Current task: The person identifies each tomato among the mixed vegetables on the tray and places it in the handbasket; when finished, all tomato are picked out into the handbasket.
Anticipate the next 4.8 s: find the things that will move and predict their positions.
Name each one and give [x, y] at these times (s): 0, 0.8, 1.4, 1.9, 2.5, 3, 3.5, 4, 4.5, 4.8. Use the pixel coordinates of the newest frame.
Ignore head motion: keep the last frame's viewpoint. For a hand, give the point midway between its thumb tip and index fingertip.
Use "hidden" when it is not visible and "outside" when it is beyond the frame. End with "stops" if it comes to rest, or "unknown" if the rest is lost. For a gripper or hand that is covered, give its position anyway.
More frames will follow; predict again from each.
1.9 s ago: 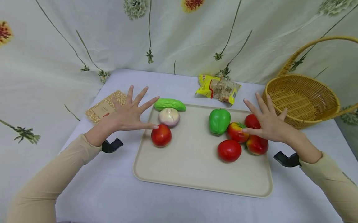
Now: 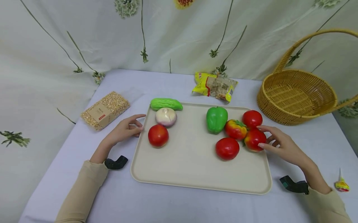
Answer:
red tomato with yellow patch: [255, 140] [257, 142] [276, 113] [285, 92] [292, 90] [289, 94] stops
right hand: [251, 136] [250, 142] [269, 114] [278, 93] [284, 87] [282, 90] [283, 90] [287, 88] [271, 100] [257, 110]

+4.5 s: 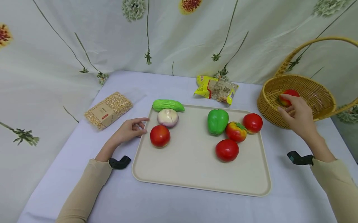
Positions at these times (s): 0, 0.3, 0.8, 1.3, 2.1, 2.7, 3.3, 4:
round red tomato: [252, 123] [252, 123] [252, 122] [252, 122] [275, 102] [286, 100] [286, 101] [281, 98]
right hand: [271, 103] [257, 113] [242, 123] [242, 124] [265, 103] [275, 99] [274, 99] [273, 96]

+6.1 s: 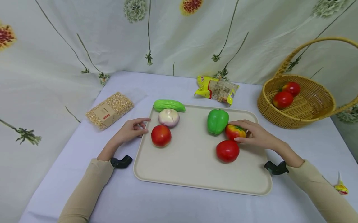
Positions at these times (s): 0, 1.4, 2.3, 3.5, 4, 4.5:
red and yellow tomato with green stem: [235, 132] [289, 106] [280, 96] [277, 100] stops
right hand: [224, 132] [278, 104] [270, 95] [267, 107] [239, 126] [218, 151]

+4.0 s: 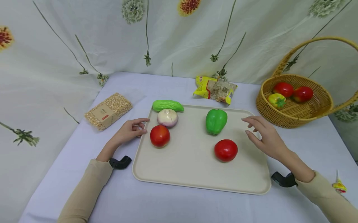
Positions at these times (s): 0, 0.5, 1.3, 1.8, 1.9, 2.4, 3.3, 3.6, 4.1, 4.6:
dark red tomato: [226, 150] [225, 151] [245, 134] [284, 103] [289, 100] [294, 100] [289, 100] stops
right hand: [238, 126] [217, 150] [235, 138] [273, 106] [279, 101] [285, 98] [280, 99] [281, 97] [274, 98] [235, 105]

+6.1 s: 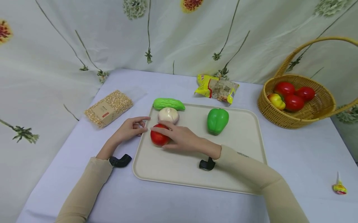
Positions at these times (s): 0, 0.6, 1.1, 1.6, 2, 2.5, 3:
bright red tomato: [161, 135] [171, 148] [208, 139] [268, 115] [295, 106] [296, 108] hidden
right hand: [151, 139] [161, 153] [198, 144] [258, 118] [284, 105] [284, 106] unknown

